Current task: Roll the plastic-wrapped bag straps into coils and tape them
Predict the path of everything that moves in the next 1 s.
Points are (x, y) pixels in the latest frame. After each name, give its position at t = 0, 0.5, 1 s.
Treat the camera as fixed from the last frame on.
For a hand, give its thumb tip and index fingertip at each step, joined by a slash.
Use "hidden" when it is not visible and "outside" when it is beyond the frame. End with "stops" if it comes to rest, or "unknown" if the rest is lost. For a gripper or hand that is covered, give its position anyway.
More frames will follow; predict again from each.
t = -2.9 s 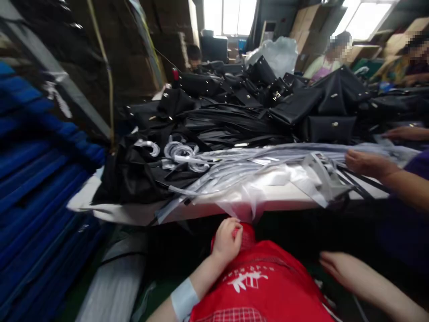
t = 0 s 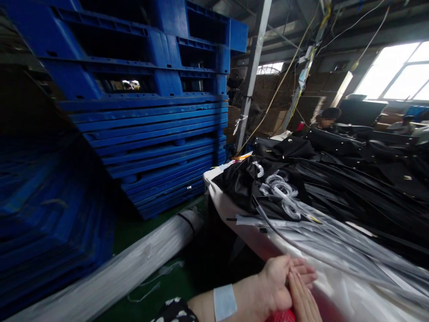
small dark green scrap: hidden (268, 297) (223, 262)
left hand: (287, 253)/(305, 262) (272, 275)/(283, 280) (220, 246)/(222, 249)

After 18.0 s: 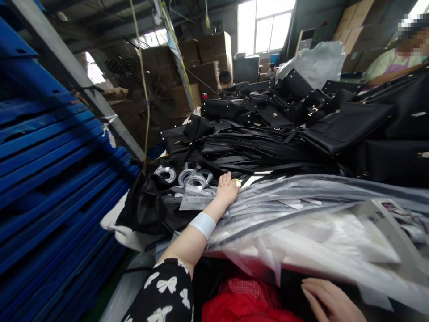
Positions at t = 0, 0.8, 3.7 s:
left hand: (238, 187)/(235, 182) (242, 184)/(240, 175) outside
right hand: (306, 296)/(302, 287) outside unknown

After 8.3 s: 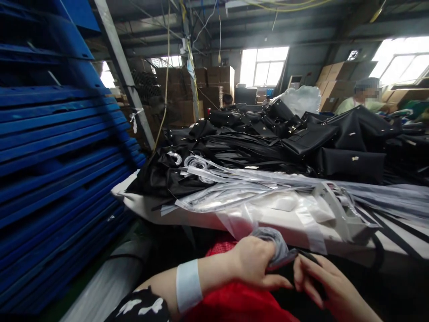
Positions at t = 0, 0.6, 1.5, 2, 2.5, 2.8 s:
plastic-wrapped bag strap: (272, 247) (265, 249) (249, 273) (247, 268) (253, 286) (255, 295)
white tape strip: hidden hidden (269, 185) (268, 182) (275, 255) (287, 288)
left hand: (286, 271)/(270, 258) (253, 224)/(272, 257) (251, 266)/(254, 272) (252, 264)/(255, 270) (259, 263)/(263, 273) (261, 267)/(264, 279)
right hand: (294, 259)/(293, 290) (276, 251)/(263, 255) (274, 184)/(275, 186) (275, 184)/(274, 186) (292, 283)/(282, 270) (313, 292)/(302, 284)

